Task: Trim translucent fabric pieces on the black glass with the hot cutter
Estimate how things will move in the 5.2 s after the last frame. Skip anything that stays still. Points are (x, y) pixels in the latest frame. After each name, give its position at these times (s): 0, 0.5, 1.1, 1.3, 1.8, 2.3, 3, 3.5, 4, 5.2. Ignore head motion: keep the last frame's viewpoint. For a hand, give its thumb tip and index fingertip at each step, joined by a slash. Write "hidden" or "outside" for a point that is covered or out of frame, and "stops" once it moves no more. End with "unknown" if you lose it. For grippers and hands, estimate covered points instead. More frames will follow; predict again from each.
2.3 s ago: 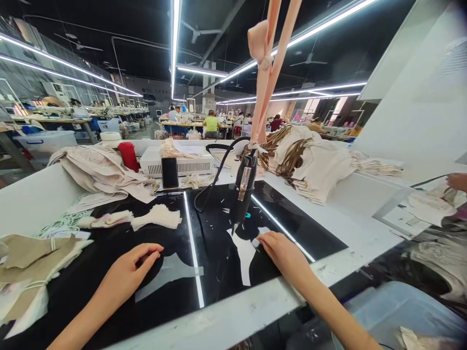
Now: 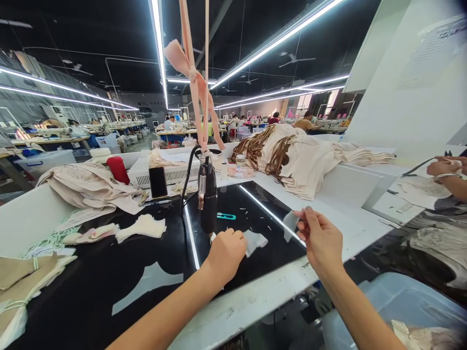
translucent fabric piece: (290, 225) (238, 260) (181, 297) (176, 302) (170, 305) (159, 314) (159, 301) (159, 306) (156, 331) (158, 287)
left hand: (242, 248)/(243, 254) (244, 280)/(241, 254) (177, 283)/(180, 288) (159, 284)/(163, 295) (144, 290)/(136, 312) (134, 296)/(122, 326) (126, 307)/(126, 314) (125, 309)/(125, 313) (149, 327)/(148, 335) (149, 285)/(150, 286)
right hand: (307, 205)/(298, 214) (240, 253)/(239, 266) (188, 308)/(191, 310) (188, 303)/(199, 311) (182, 298)/(204, 313) (172, 316)/(200, 328) (169, 305)/(186, 311) (183, 300)/(188, 310) (155, 344)/(154, 309) (162, 280)/(168, 288)

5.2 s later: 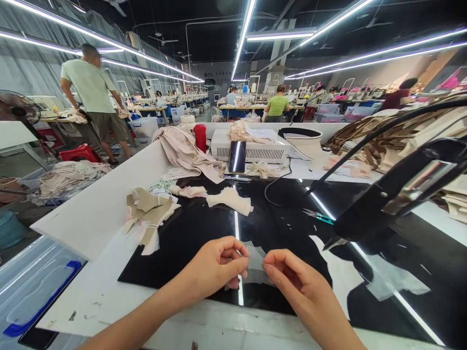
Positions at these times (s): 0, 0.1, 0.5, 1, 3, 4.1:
black hot cutter: (401, 193) (401, 193) (401, 193) (401, 193) (384, 195) (302, 192)
translucent fabric piece: (255, 264) (252, 259) (248, 257) (248, 258) (262, 269) (264, 270)
translucent fabric piece: (252, 254) (252, 254) (252, 254) (252, 254) (262, 269) (264, 270)
left hand: (250, 260)/(247, 260) (245, 254)/(244, 250) (237, 258)/(236, 263) (237, 257)/(236, 262) (260, 275)/(256, 274) (260, 277)/(255, 271)
right hand: (265, 262)/(265, 271) (263, 257)/(261, 264) (262, 256)/(254, 256) (260, 256)/(254, 257) (366, 204)/(353, 185) (276, 204)/(284, 191)

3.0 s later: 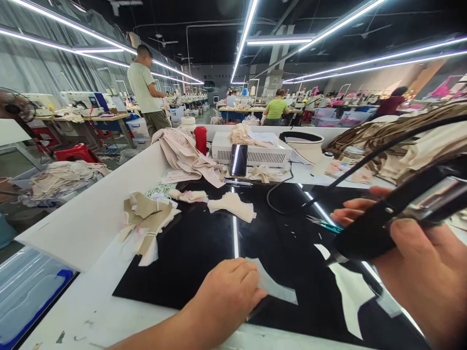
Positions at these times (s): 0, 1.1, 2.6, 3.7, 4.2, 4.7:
black hot cutter: (405, 209) (318, 207) (357, 220) (390, 239) stops
translucent fabric piece: (267, 282) (270, 283) (266, 281) (278, 285) stops
translucent fabric piece: (267, 282) (270, 282) (266, 280) (280, 285) stops
left hand: (265, 288)/(261, 287) (266, 291)/(259, 284) (272, 303)/(266, 282) (279, 306)/(276, 286) (284, 307)/(283, 291) (285, 307)/(283, 292)
right hand: (381, 216)/(365, 195) (285, 215)/(292, 200) (327, 230)/(324, 208) (344, 250)/(343, 221) (345, 251)/(344, 222) (347, 248)/(350, 220)

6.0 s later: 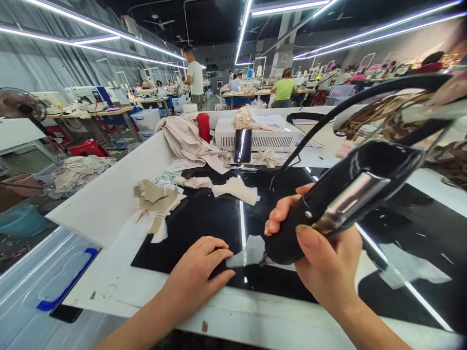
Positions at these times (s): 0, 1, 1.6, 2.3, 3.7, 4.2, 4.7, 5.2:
black hot cutter: (343, 197) (286, 197) (264, 194) (267, 197) (303, 189) (304, 198) (294, 208) (334, 191)
translucent fabric piece: (250, 253) (230, 256) hidden hidden (254, 256) (251, 259) (243, 264) (250, 251)
translucent fabric piece: (250, 253) (230, 256) hidden hidden (254, 256) (251, 259) (243, 264) (250, 251)
left hand: (228, 270)/(234, 257) (225, 258)/(224, 260) (225, 257)/(224, 250) (209, 252)/(223, 248) (245, 285)/(253, 245) (246, 293)/(256, 245) (247, 294)/(259, 237) (232, 260)/(230, 260)
right hand: (296, 224)/(301, 196) (251, 214)/(263, 193) (235, 210)/(247, 192) (236, 212)/(248, 195) (270, 204)/(280, 184) (272, 215)/(279, 192) (262, 225)/(267, 203) (298, 201)/(309, 183)

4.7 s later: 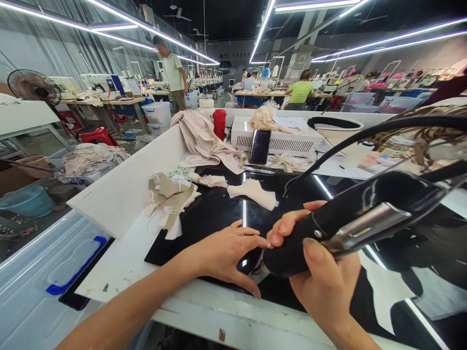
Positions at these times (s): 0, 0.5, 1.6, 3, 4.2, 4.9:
black hot cutter: (350, 222) (401, 207) (376, 212) (389, 227) (427, 217) (384, 210)
translucent fabric piece: (260, 271) (268, 258) (260, 259) (261, 262) (276, 251) (269, 252)
translucent fabric piece: (260, 271) (268, 258) (260, 259) (261, 262) (276, 251) (269, 252)
left hand: (264, 303)/(279, 244) (248, 265)/(246, 265) (267, 304)/(271, 255) (266, 301)/(274, 253) (267, 285)/(274, 269) (264, 267)/(270, 267)
right hand: (306, 236)/(307, 211) (350, 214)/(360, 194) (324, 222)/(334, 200) (332, 236)/(339, 211) (364, 215)/(383, 200) (331, 214)/(348, 198)

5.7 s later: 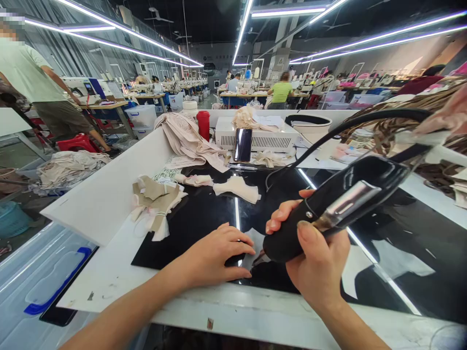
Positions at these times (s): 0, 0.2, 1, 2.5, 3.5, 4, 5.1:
black hot cutter: (332, 206) (324, 209) (358, 200) (361, 189) (433, 173) stops
translucent fabric piece: (253, 245) (251, 246) (261, 251) (251, 252) (240, 211) (237, 186) (243, 183)
translucent fabric piece: (253, 245) (251, 246) (261, 251) (251, 252) (240, 211) (237, 186) (243, 183)
left hand: (250, 280)/(259, 261) (252, 283)/(258, 261) (257, 286)/(268, 255) (241, 243)/(246, 231) (237, 207)/(234, 198) (236, 177)/(233, 174) (301, 267)/(309, 270)
right hand: (294, 216)/(303, 196) (284, 222)/(294, 202) (318, 207)/(331, 190) (332, 197)/(342, 184) (252, 202)/(247, 208) (240, 183)/(242, 185) (342, 270)/(328, 275)

